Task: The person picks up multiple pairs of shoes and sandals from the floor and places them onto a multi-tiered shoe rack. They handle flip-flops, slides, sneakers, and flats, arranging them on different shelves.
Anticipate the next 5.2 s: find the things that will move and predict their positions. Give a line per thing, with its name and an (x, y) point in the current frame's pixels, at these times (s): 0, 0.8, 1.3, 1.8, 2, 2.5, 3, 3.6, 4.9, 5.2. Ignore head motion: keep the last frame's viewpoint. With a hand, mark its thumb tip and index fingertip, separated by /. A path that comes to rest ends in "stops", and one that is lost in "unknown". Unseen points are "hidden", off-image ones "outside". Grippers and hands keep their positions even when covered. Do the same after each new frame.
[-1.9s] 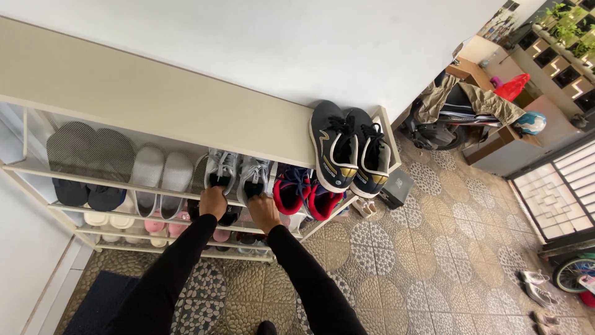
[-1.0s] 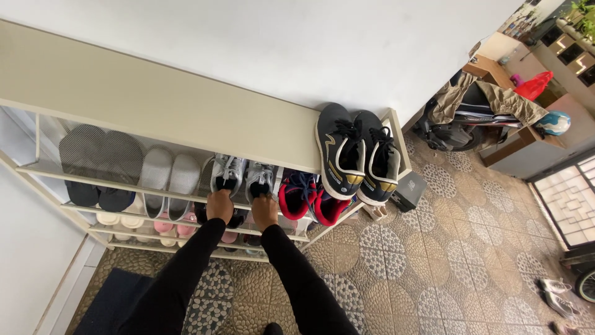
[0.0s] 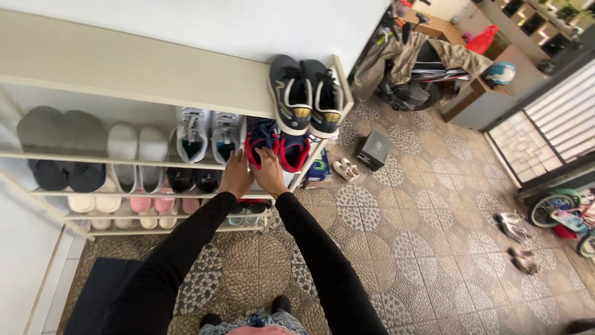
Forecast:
white flat shoe with bow: (341, 171) (341, 171) (341, 171) (341, 171) (341, 171) (341, 171) (341, 171) (341, 171) (320, 184) (324, 179)
white flat shoe with bow: (349, 167) (349, 167) (349, 167) (349, 167) (349, 167) (349, 167) (349, 167) (349, 167) (329, 182) (332, 179)
left hand: (251, 172)/(247, 151) (333, 185)/(326, 169) (355, 165)/(348, 154) (359, 146)/(353, 138) (364, 145)/(358, 138) (373, 140)/(366, 139) (358, 152)/(353, 153) (348, 172)/(342, 175) (330, 194)/(327, 190) (333, 190)/(330, 184)
right hand: (250, 165)/(255, 149) (348, 182)/(355, 169) (366, 160)/(374, 153) (375, 143)/(383, 138) (376, 141)/(384, 135) (378, 137)/(382, 132) (369, 146)/(370, 142) (355, 167)/(354, 165) (330, 194)/(331, 195) (333, 190)/(335, 192)

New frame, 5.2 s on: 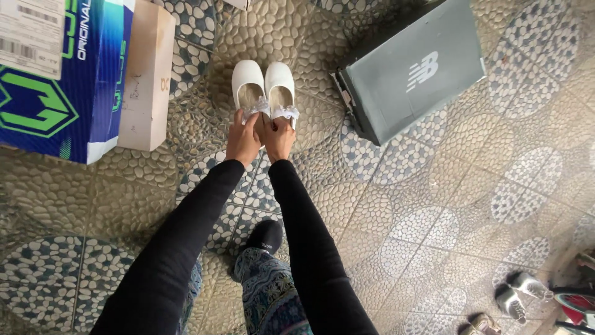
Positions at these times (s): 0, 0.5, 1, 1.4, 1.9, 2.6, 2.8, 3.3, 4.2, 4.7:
white flat shoe with bow: (249, 93) (223, 94) outside hidden hidden hidden hidden hidden hidden hidden
left hand: (253, 134)/(258, 115) (246, 133)/(217, 119) (182, 110)/outside unknown
right hand: (269, 122)/(271, 128) (253, 144)/(258, 151) (242, 229)/(283, 247) unknown

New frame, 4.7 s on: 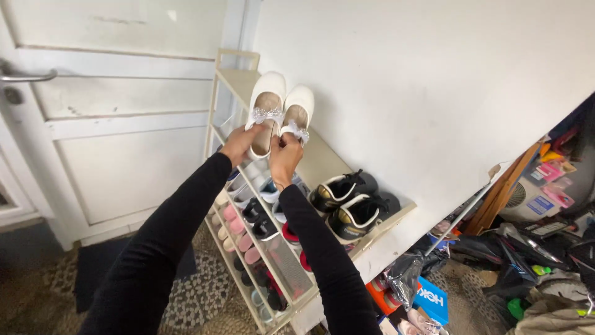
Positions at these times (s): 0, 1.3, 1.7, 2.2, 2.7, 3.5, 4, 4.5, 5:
white flat shoe with bow: (266, 112) (306, 142) (318, 160) (316, 163) (317, 165) (308, 153) (308, 153) hidden hidden
white flat shoe with bow: (297, 116) (320, 149) (322, 159) (325, 167) (320, 162) (321, 170) (320, 168) hidden hidden
left hand: (266, 124)/(257, 127) (317, 155)/(317, 149) (326, 167)/(326, 165) (326, 165)/(329, 166) (328, 168)/(330, 170) (326, 163)/(324, 147) (383, 237)/(388, 230) (421, 322)/(424, 317) (443, 326)/(445, 325)
right hand: (276, 137)/(278, 145) (321, 167)/(316, 175) (327, 169)/(321, 177) (327, 174)/(325, 181) (326, 171)/(323, 178) (333, 179)/(340, 189) (401, 234)/(402, 231) outside/(453, 334) (458, 333)/(464, 334)

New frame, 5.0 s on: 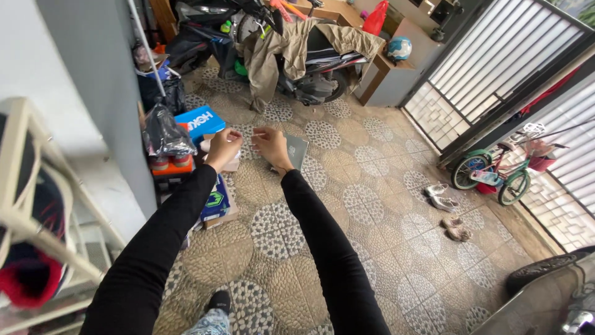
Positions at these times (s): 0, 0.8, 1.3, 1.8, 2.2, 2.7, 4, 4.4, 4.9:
white and blue running shoe: (224, 154) (224, 154) (224, 154) (224, 154) (224, 154) (224, 154) (217, 134) (207, 104) (196, 55)
white and blue running shoe: (221, 140) (221, 140) (221, 140) (221, 140) (221, 140) (221, 140) (233, 129) (231, 93) (224, 49)
left hand: (242, 141)/(241, 138) (251, 111)/(246, 107) (244, 114)/(239, 114) (231, 128)/(229, 130) (231, 153)/(229, 155) (236, 174)/(232, 176) (239, 144)/(221, 148) (232, 117)/(211, 118) (216, 72)/(195, 68)
right hand: (252, 137)/(255, 132) (264, 103)/(266, 98) (246, 109)/(246, 103) (241, 122)/(241, 119) (240, 148)/(238, 145) (243, 164)/(240, 162) (238, 144)/(243, 144) (237, 110)/(243, 112) (231, 63)/(230, 69)

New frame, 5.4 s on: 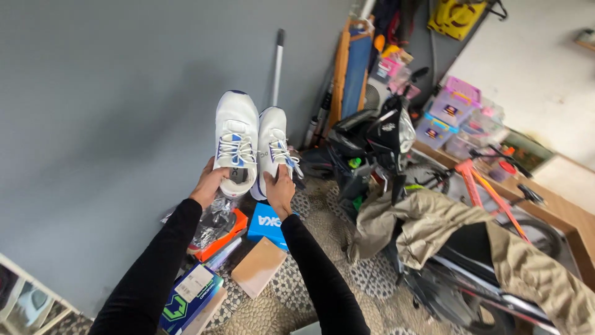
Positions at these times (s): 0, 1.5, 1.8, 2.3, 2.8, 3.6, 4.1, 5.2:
white and blue running shoe: (236, 142) outside outside outside outside outside outside outside
white and blue running shoe: (273, 149) outside outside outside outside outside outside (20, 139)
left hand: (231, 174)/(229, 156) outside outside outside outside outside outside outside
right hand: (265, 172)/(283, 161) outside outside outside outside outside outside outside/(0, 144)

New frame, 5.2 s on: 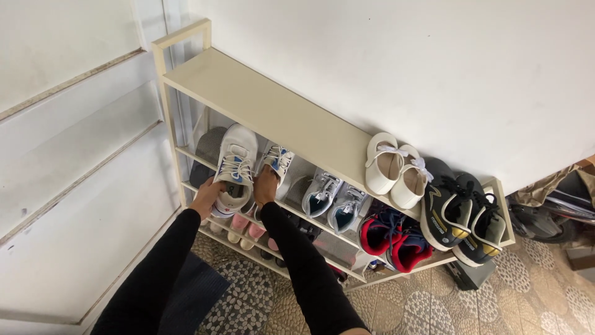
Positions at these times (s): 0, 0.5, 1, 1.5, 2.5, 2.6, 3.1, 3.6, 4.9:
white and blue running shoe: (235, 168) (227, 170) (228, 174) (240, 180) (297, 187) (297, 186) (296, 188) (298, 191) (307, 177)
white and blue running shoe: (275, 163) (274, 165) (272, 169) (268, 168) (267, 168) (268, 168) (264, 168) (267, 171) (280, 157)
left hand: (225, 187)/(225, 176) (220, 189)/(220, 178) (221, 192)/(221, 179) (231, 195)/(229, 180) (272, 198)/(261, 173) (270, 197)/(259, 171) (269, 195)/(265, 178) (277, 186)/(270, 191) (283, 194)/(280, 179)
right hand: (255, 177)/(263, 170) (253, 175)/(262, 167) (252, 182)/(261, 171) (258, 174)/(256, 182) (301, 199)/(319, 181) (303, 198)/(318, 180) (302, 201)/(318, 182) (303, 201)/(316, 189) (305, 198)/(312, 178)

